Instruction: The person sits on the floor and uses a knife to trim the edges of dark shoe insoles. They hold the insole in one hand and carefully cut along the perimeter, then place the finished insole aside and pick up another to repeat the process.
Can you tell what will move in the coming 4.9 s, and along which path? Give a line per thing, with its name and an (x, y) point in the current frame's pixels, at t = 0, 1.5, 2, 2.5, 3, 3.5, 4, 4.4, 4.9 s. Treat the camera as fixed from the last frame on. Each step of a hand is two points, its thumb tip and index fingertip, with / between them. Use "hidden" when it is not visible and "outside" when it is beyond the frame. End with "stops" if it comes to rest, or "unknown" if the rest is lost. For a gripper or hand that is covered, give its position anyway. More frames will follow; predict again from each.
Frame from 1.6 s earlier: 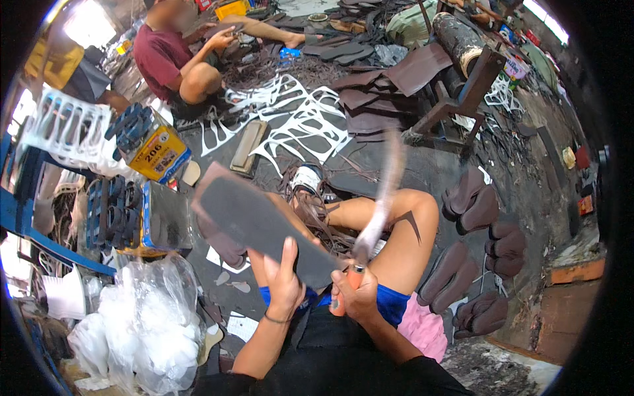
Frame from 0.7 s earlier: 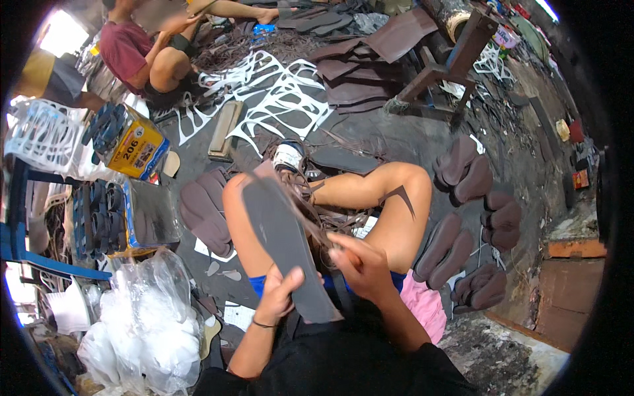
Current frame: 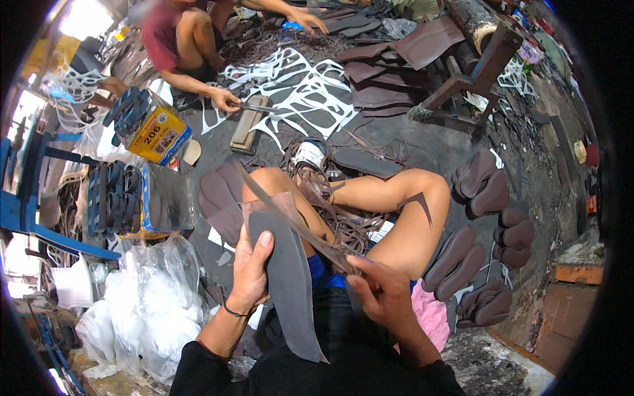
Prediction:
long knife with orange handle: (309, 236) (403, 201) (373, 243) (346, 251) (327, 256) (300, 200) (314, 187) (330, 226) (309, 269)
dark gray and brown insole: (287, 277) (296, 153) (316, 199) (305, 228) (297, 234) (295, 234) (299, 239) (276, 262) (280, 289)
left hand: (267, 234)/(267, 212) (265, 197)/(266, 186) (331, 208)/(340, 200) (316, 251)/(322, 242) (294, 257)/(310, 256) (290, 258)/(307, 256) (307, 270)/(306, 257) (247, 203)/(255, 198) (258, 241)/(269, 238)
right hand: (350, 281)/(352, 259) (411, 260)/(405, 246) (391, 299)/(399, 286) (370, 291)/(374, 279) (358, 294)/(362, 281) (322, 232)/(327, 219) (304, 202)/(306, 204) (341, 267)/(353, 240) (352, 300)/(357, 279)

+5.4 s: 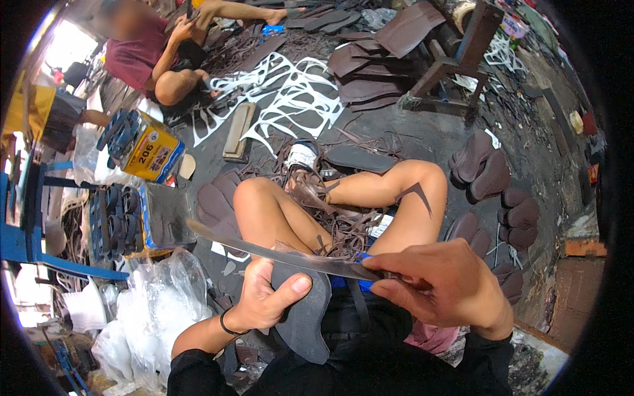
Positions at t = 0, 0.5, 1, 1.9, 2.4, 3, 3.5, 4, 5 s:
long knife with orange handle: (312, 262) (305, 174) (340, 197) (329, 269) (329, 260) (334, 218) (468, 221) (460, 270) (352, 224)
dark gray and brown insole: (302, 307) (307, 230) (296, 201) (294, 240) (298, 233) (282, 191) (439, 178) (455, 241) (455, 241)
dark gray and brown insole: (361, 160) (361, 160) (361, 160) (361, 160) (361, 160) (361, 160) (361, 160) (361, 160) (315, 261)
left hand: (306, 279)/(311, 266) (321, 214)/(309, 192) (299, 191)/(318, 177) (309, 257)/(315, 251) (320, 256)/(312, 232) (284, 200)/(306, 191) (366, 175)/(366, 150) (364, 170)/(376, 131) (311, 211)/(297, 204)
right hand: (380, 294)/(377, 265) (369, 229)/(347, 203) (366, 251)/(374, 226) (364, 307)/(370, 291) (333, 286)/(343, 264) (338, 266)/(344, 259) (433, 241)/(444, 229) (457, 261)/(461, 261) (347, 275)/(344, 266)

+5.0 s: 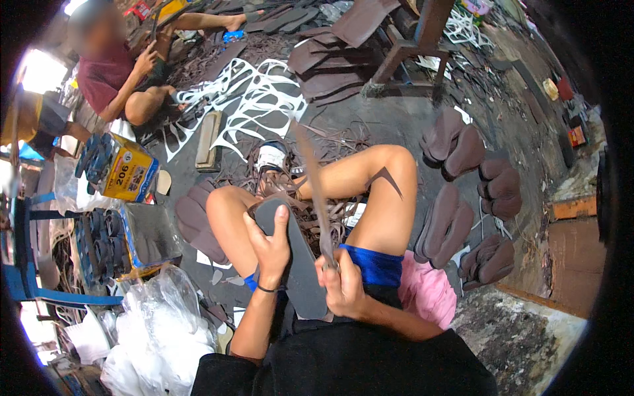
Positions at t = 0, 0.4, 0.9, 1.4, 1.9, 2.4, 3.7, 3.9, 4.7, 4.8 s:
long knife with orange handle: (322, 216) (291, 249) (273, 203) (305, 282) (297, 284) (312, 244) (302, 268) (286, 260) (296, 235) (282, 217)
dark gray and brown insole: (294, 257) (260, 275) (274, 287) (253, 300) (274, 314) (279, 290) (269, 234) (268, 233) (270, 238) (270, 238)
left hand: (281, 208)/(267, 204) (213, 208)/(226, 198) (252, 236)/(255, 215) (241, 267)/(250, 251) (292, 299)/(297, 285) (316, 283)/(305, 256) (273, 252)/(288, 250) (273, 254)/(286, 252) (265, 250)/(290, 257) (273, 253)/(295, 259)
right hand: (324, 267)/(321, 258) (340, 284)/(339, 265) (322, 247)/(321, 229) (353, 303)/(351, 284) (366, 305)/(363, 284) (342, 271)/(322, 244) (342, 298)/(344, 281) (329, 286)/(329, 270) (327, 260)/(326, 243) (311, 242)/(311, 226)

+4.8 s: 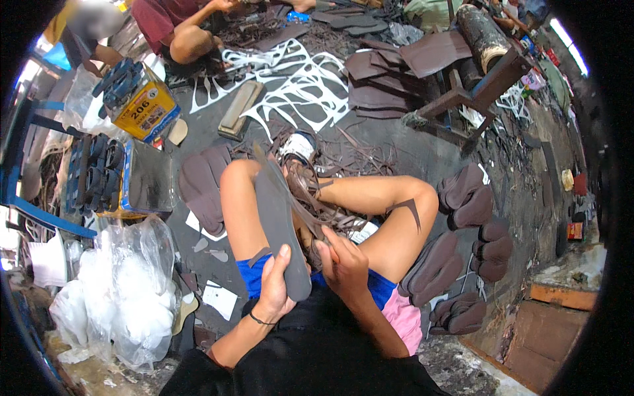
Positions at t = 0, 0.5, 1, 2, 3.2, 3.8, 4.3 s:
long knife with orange handle: (300, 211) (297, 201) (288, 265) (317, 295) (352, 236) (326, 254) (365, 207)
dark gray and brown insole: (281, 228) (265, 244) (260, 280) (252, 307) (280, 197) (278, 225) (303, 245)
left hand: (282, 244)/(301, 257) (233, 192)/(235, 176) (221, 215)/(229, 200) (262, 291)/(264, 263) (301, 210)/(313, 197) (290, 252)/(298, 236) (287, 241)/(289, 220)
right hand: (321, 245)/(326, 229) (323, 259)/(330, 237) (330, 302)/(334, 281) (366, 317)/(369, 299) (373, 290)/(384, 276) (343, 284)/(350, 271) (357, 251)/(345, 252)

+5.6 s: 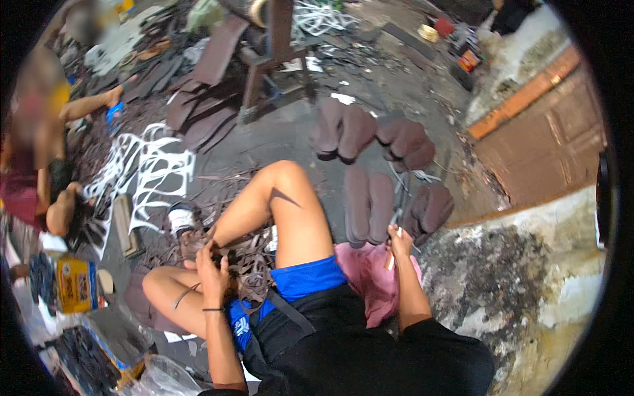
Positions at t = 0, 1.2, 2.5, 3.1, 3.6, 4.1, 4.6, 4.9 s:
long knife with orange handle: (398, 220) (240, 105) (233, 144) (222, 198) (207, 144) (232, 122) (384, 119) (224, 152)
dark gray insole with brown backing: hidden hidden (184, 191) (181, 234) (158, 262) (133, 250) (142, 255) (213, 253)
white backing paper strip: hidden hidden (231, 205) (231, 215) (213, 191) (192, 175) (314, 113) (198, 173)
left hand: (223, 258)/(213, 243) (202, 187)/(195, 178) (186, 240)/(181, 230) (218, 262)/(211, 255) (207, 281)/(198, 269) (172, 254)/(166, 245) (164, 245)/(161, 238) (252, 283)/(239, 261)
right hand: (394, 224)/(395, 229) (233, 138)/(239, 136) (220, 183)/(235, 175) (226, 206)/(232, 191) (209, 174)/(220, 174) (198, 192)/(204, 200) (311, 133)/(307, 140) (235, 189)/(236, 169)

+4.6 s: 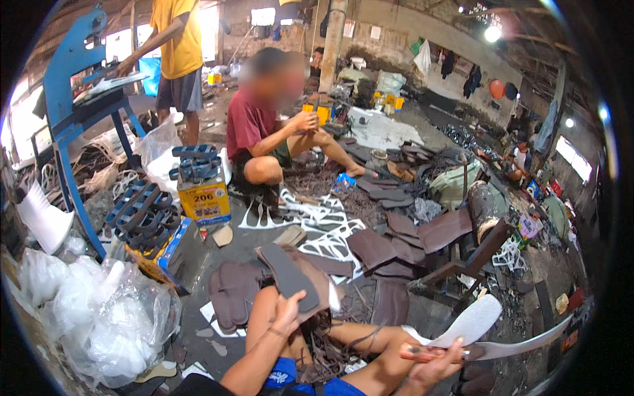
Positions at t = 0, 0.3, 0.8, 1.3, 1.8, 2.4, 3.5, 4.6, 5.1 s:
long knife with orange handle: (490, 350) (407, 299) (332, 320) (421, 307) (357, 365) (346, 361) (320, 345) (346, 293) (318, 368)
dark gray insole with brown backing: (290, 277) (333, 334) (305, 356) (290, 312) (322, 310) (314, 323) (300, 341) (306, 351) (291, 366)
white backing paper strip: (468, 325) (379, 292) (326, 345) (405, 315) (383, 307) stops
left hand: (312, 294)/(311, 288) (328, 370)/(332, 352) (320, 340)/(318, 336) (302, 330)/(303, 323) (334, 313)/(341, 314) (324, 332)/(333, 331) (301, 357)/(305, 356) (305, 311)/(306, 305) (295, 332)/(302, 324)
right hand: (458, 333)/(451, 335) (391, 322)/(399, 314) (326, 352)/(331, 340) (414, 313)/(410, 316) outside/(377, 391) (358, 392)/(367, 383) (338, 375)/(341, 378) (346, 349)/(349, 338) (345, 395)/(355, 383)

